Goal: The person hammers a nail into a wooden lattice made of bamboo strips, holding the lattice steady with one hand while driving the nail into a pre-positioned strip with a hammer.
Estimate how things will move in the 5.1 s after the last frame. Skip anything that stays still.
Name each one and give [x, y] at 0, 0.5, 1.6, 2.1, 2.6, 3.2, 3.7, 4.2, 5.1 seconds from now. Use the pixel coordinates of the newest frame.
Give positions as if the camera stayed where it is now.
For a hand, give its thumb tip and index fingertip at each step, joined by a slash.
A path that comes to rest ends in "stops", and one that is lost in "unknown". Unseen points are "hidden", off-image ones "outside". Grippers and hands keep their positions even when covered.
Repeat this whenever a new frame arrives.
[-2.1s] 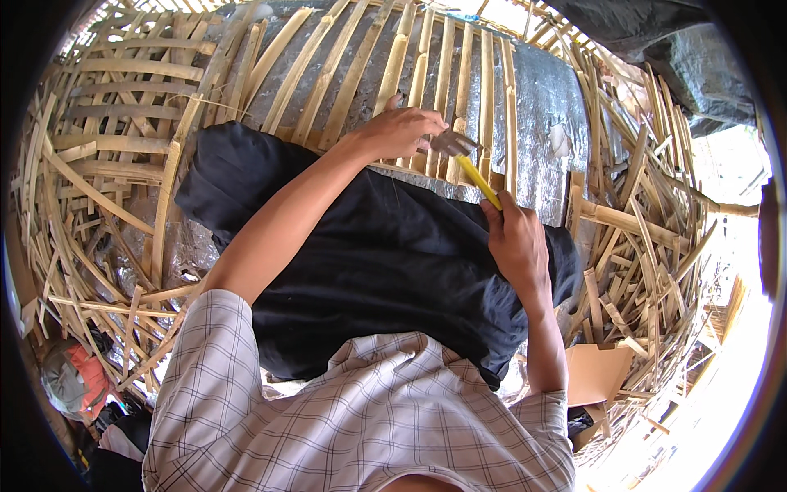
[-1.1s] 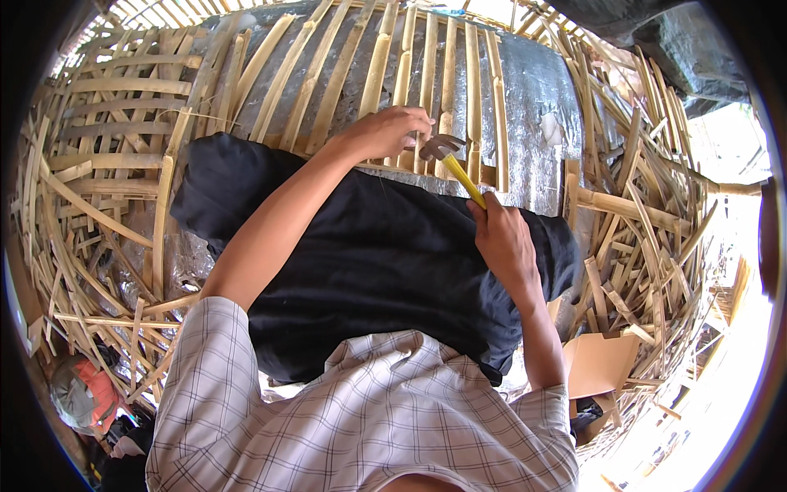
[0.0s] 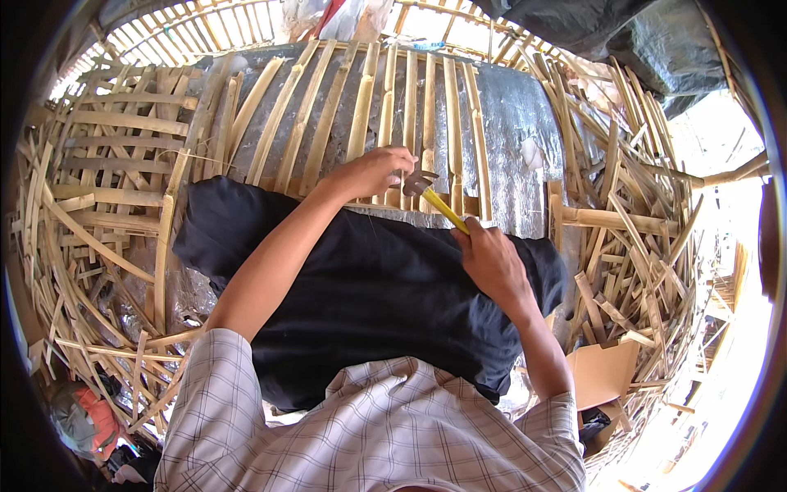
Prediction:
yellow-handled claw hammer: [440, 205] [453, 191] [447, 197] [451, 189] [454, 178] [442, 171] [437, 169] [437, 170] [447, 172]
left hand: [399, 179]/[412, 172] [400, 180]/[410, 172] [399, 180]/[414, 177] [403, 180]/[416, 169] [406, 183]/[412, 174] [404, 197]/[399, 188] [397, 195]/[404, 192] [392, 198]/[398, 191] [403, 198]/[404, 194]
right hand: [460, 229]/[472, 231] [468, 221]/[477, 220] [468, 227]/[480, 226] [462, 220]/[475, 217] [465, 208]/[478, 217] [448, 198]/[453, 210] [444, 199]/[449, 213] [444, 198]/[449, 214] [449, 196]/[455, 208]

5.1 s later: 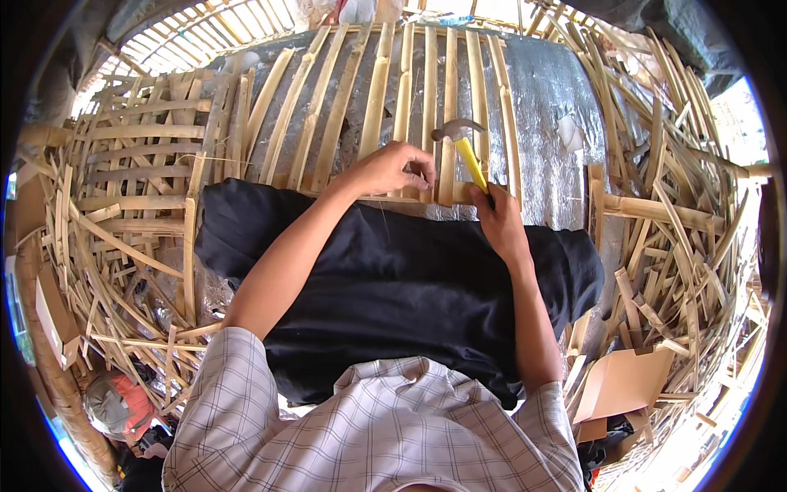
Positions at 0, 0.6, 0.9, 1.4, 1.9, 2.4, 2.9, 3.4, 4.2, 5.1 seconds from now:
yellow-handled claw hammer: [469, 157] [478, 195] [477, 206] [488, 200] [468, 206] [488, 199] [482, 196] [469, 200] stops
left hand: [422, 187]/[423, 183] [433, 186]/[433, 167] [432, 184]/[433, 167] [435, 182]/[435, 165] [432, 180]/[435, 163] [431, 183]/[433, 167] [432, 183]/[431, 164] [434, 182]/[431, 162] [432, 181]/[432, 167] [431, 169]/[438, 149]
right hand: [472, 184]/[480, 196] [488, 228]/[500, 233] [490, 236]/[501, 236] [484, 233]/[496, 238] [482, 237]/[494, 240] [482, 233]/[496, 238] [486, 232]/[497, 237] [474, 228]/[485, 235] stops

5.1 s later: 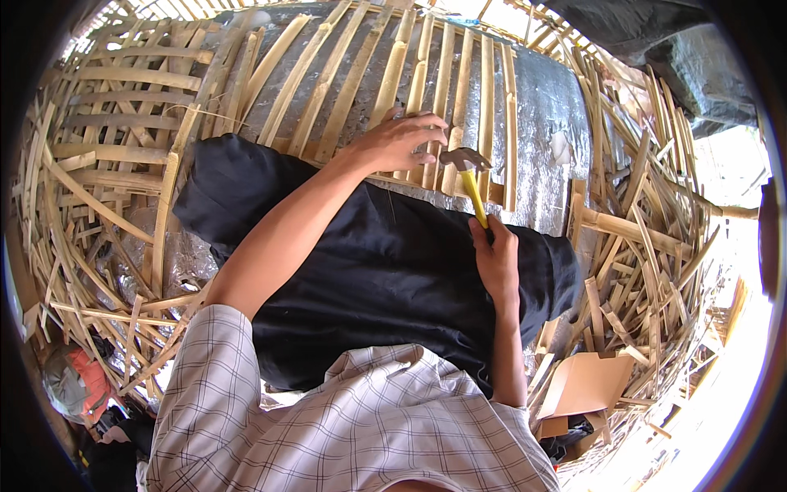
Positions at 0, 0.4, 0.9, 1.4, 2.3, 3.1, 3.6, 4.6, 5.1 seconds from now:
yellow-handled claw hammer: [472, 191] [482, 181] [474, 188] [494, 176] [493, 187] [470, 193] [488, 185] [471, 191] [492, 173]
left hand: [432, 158]/[441, 141] [433, 155]/[443, 136] [434, 152]/[442, 143] [415, 141]/[442, 142] [417, 139]/[442, 142] [412, 141]/[440, 142] stops
right hand: [473, 220]/[482, 229] [486, 217]/[494, 220] [488, 218]/[499, 214] [495, 213]/[504, 214] [489, 219]/[498, 223] [483, 223]/[494, 227] [486, 221]/[495, 222] [483, 221]/[495, 226] [486, 212]/[497, 212]

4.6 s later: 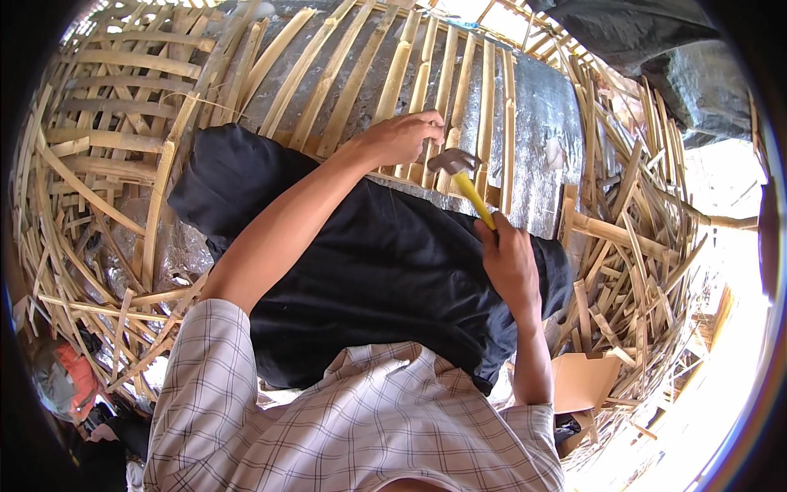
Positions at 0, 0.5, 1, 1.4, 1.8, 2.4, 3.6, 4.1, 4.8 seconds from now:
yellow-handled claw hammer: [470, 192] [492, 176] [470, 190] [469, 190] [468, 188] [486, 184] [462, 193] [490, 177] [472, 172]
right hand: [481, 222]/[492, 226] [485, 213]/[495, 213] [483, 218]/[493, 216] [483, 219]/[493, 222] [483, 222]/[491, 218] [481, 218]/[492, 219] [478, 222]/[491, 226] [489, 215]/[497, 221] [487, 206]/[500, 209]

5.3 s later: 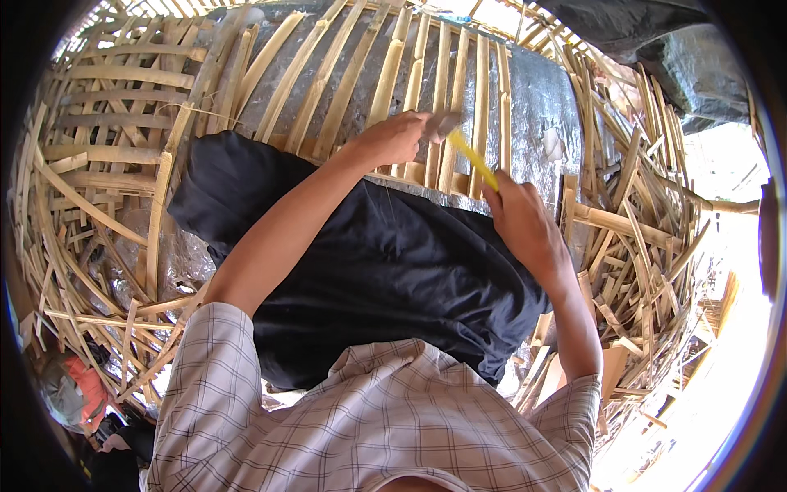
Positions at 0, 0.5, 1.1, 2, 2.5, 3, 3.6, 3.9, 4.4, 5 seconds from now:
yellow-handled claw hammer: [467, 151] [459, 176] [476, 183] [466, 187] [471, 183] [462, 183] [497, 167] [480, 173] [495, 184] [479, 177]
right hand: [485, 192]/[497, 194] [490, 201]/[502, 201] [476, 214]/[490, 219] [477, 219]/[490, 227] [480, 217]/[495, 218] [480, 208]/[492, 209] [491, 207]/[500, 194] [489, 213]/[497, 208] [482, 212]/[493, 213] [486, 215]/[498, 217]

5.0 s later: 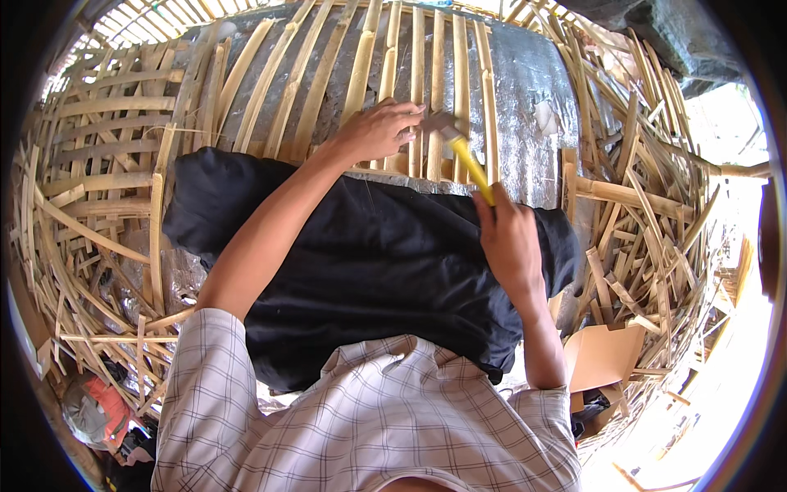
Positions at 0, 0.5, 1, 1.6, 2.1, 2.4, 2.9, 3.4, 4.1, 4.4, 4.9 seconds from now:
yellow-handled claw hammer: [467, 160] [487, 168] [453, 177] [475, 175] [451, 182] [447, 182] [474, 178] [454, 182] [447, 181] [475, 178] [443, 182]
left hand: [412, 132]/[417, 126] [414, 132]/[415, 125] [416, 131]/[425, 125] [413, 132]/[419, 128] [415, 129]/[419, 124] [416, 131]/[423, 127] [414, 132]/[427, 125] [404, 131]/[427, 126] [391, 126]/[421, 120] stops
right hand: [478, 199]/[491, 200] [471, 199]/[487, 205] [474, 203]/[485, 198] [460, 211]/[478, 217] [456, 213]/[471, 219] [454, 229]/[457, 226] [469, 229]/[475, 231] [467, 225]/[481, 232] [460, 223]/[475, 228] [467, 220]/[482, 224] [459, 226]/[473, 227]

